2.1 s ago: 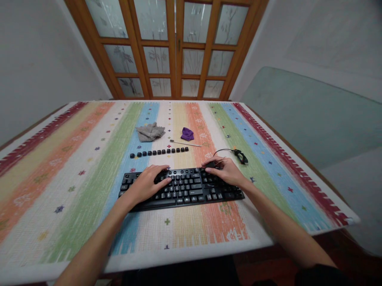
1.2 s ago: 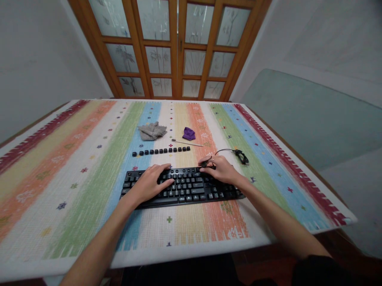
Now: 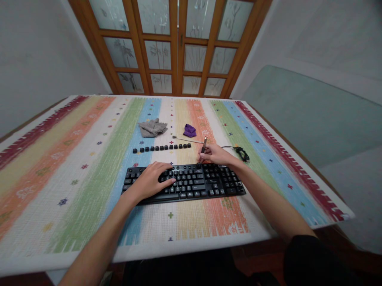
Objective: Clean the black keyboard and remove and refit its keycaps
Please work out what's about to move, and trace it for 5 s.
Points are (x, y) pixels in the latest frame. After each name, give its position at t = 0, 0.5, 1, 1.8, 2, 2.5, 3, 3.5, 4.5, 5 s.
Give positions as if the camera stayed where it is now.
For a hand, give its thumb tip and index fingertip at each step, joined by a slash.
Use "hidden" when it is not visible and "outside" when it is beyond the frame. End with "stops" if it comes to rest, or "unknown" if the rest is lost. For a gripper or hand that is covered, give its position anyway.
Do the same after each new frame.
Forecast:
wire keycap puller with black handle: (204, 148) (205, 145) (205, 144) (216, 141) (219, 139) (232, 139) (243, 139) (244, 139) (242, 141) (240, 142)
black keycap: (199, 161) (197, 156) (193, 151) (193, 144) (189, 147) (185, 136) (194, 141) (194, 144) stops
left hand: (174, 180)/(173, 169) (181, 169)/(182, 159) (199, 155)/(194, 151) (200, 150)/(196, 141) (197, 151)/(193, 145) (187, 140)/(184, 133) (193, 144)/(197, 143) (193, 147)/(197, 147) (194, 147)/(193, 147) (193, 147)/(192, 146)
right hand: (196, 158)/(200, 155) (198, 147)/(201, 149) (199, 142)/(199, 146) (210, 139)/(209, 141) (216, 136)/(215, 138) (229, 135)/(228, 138) (240, 136)/(237, 139) (241, 137)/(238, 140) (238, 138)/(236, 141) (236, 139)/(234, 142)

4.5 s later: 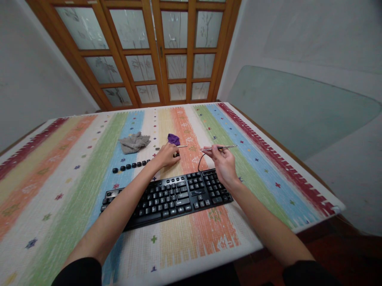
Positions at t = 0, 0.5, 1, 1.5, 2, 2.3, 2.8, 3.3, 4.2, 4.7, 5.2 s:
wire keycap puller with black handle: (219, 149) (217, 149) (202, 158) (196, 167) (196, 169) (198, 168) (195, 170) (194, 167) (192, 156) (193, 157) (202, 153)
black keycap: hidden hidden hidden hidden hidden hidden hidden hidden (187, 170) (183, 165) (187, 159)
left hand: (178, 158)/(178, 157) (178, 158)/(177, 156) (168, 159)/(168, 156) (167, 193)/(168, 183) (175, 195)/(175, 185) (176, 195)/(175, 185) (176, 195)/(174, 185) (175, 196)/(174, 185) (177, 187)/(176, 179) (187, 168)/(185, 165) (191, 161)/(192, 156)
right hand: (213, 146)/(214, 148) (211, 147)/(212, 149) (195, 164)/(195, 161) (193, 174)/(190, 172) (191, 174)/(190, 172) (192, 175)/(190, 173) (190, 176)/(188, 175) (191, 174)/(189, 175) (185, 162)/(190, 162) (188, 156)/(190, 158) (196, 154)/(197, 152)

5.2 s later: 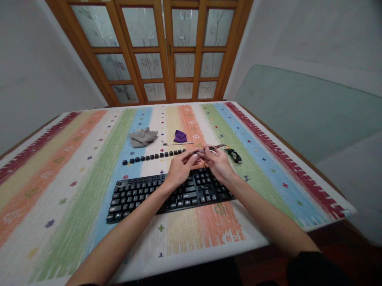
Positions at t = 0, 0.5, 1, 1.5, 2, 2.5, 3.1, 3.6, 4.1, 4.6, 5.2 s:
wire keycap puller with black handle: (211, 149) (214, 150) (219, 150) (222, 149) (222, 149) (238, 140) (233, 144) (241, 148) (244, 151) (239, 148) (221, 161)
black keycap: (196, 154) (198, 155) (202, 155) (203, 155) (202, 154) (186, 144) (191, 148) stops
left hand: (199, 155)/(200, 151) (203, 156)/(195, 156) (207, 157)/(200, 156) (209, 162)/(201, 156) (206, 158)/(200, 153) (189, 148)/(187, 145) (190, 152)/(191, 151) (191, 153)/(192, 154) unknown
right hand: (205, 149)/(205, 148) (209, 149)/(209, 150) (213, 149)/(214, 150) (215, 147)/(215, 149) (215, 147)/(216, 149) (230, 138)/(230, 141) (225, 144)/(227, 148) (232, 147)/(237, 151) (233, 152)/(239, 156) (231, 147)/(232, 152) (216, 164)/(214, 162)

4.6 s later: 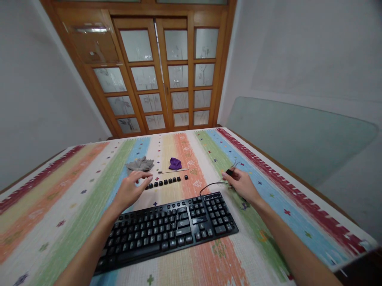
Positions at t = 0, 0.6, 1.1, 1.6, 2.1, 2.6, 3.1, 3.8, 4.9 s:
wire keycap puller with black handle: (230, 173) (214, 188) (210, 190) (208, 193) (207, 194) (200, 193) (204, 191) (199, 196) (203, 182)
left hand: (154, 177)/(153, 178) (119, 190)/(121, 195) (132, 201)/(129, 208) (130, 213)/(128, 218) (129, 214)/(127, 220) (130, 215)/(128, 221) (151, 268)/(159, 213) (148, 271)/(156, 209) (166, 214)/(166, 197)
right hand: (221, 173)/(225, 178) (209, 191)/(207, 189) (205, 194)/(203, 189) (205, 197)/(202, 193) (202, 199)/(200, 196) (197, 198)/(195, 196) (199, 197)/(199, 196) (196, 201)/(195, 203) (200, 182)/(202, 182)

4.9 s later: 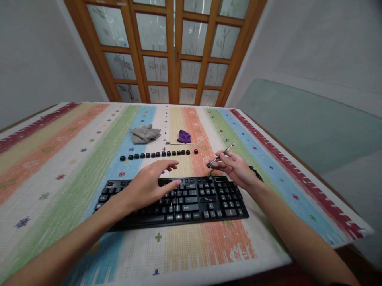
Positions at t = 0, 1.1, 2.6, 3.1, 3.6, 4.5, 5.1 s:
wire keycap puller with black handle: (220, 156) (240, 153) (249, 150) (248, 150) (245, 151) (226, 165) (221, 169)
black keycap: (209, 165) (223, 157) (204, 148) stops
left hand: (178, 181)/(178, 165) (227, 160)/(213, 153) (200, 153)/(203, 153) (200, 153)/(205, 150) (198, 155)/(203, 145) (196, 152)/(193, 153) (198, 151)/(196, 150)
right hand: (220, 154)/(217, 156) (236, 151)/(234, 153) (245, 146)/(242, 150) (243, 147)/(240, 151) (238, 150)/(237, 152) (222, 173)/(217, 170) (217, 176)/(214, 176)

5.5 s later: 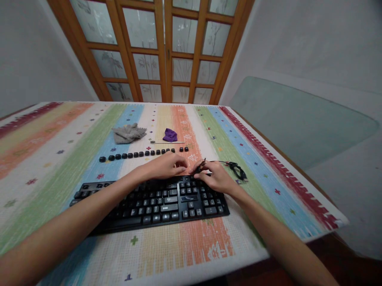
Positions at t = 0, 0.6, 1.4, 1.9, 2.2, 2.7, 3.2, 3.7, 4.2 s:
wire keycap puller with black handle: (198, 169) (201, 170) (204, 159) (205, 156) (206, 154) (215, 149) (234, 142) stops
black keycap: hidden hidden (192, 174) (191, 163) (192, 160) (197, 152) (188, 140) (191, 141) (192, 146)
left hand: (185, 169)/(187, 173) (183, 179)/(187, 181) (185, 180)/(189, 178) (193, 169)/(191, 163) (193, 164)/(196, 162) (198, 156)/(195, 148) (192, 142)/(189, 140) (190, 144)/(194, 138) (189, 151)/(197, 142)
right hand: (194, 175)/(193, 176) (198, 178)/(194, 176) (198, 163)/(200, 163) (201, 155)/(202, 156) (203, 153)/(204, 154) (212, 148)/(213, 148) (233, 138)/(232, 141) stops

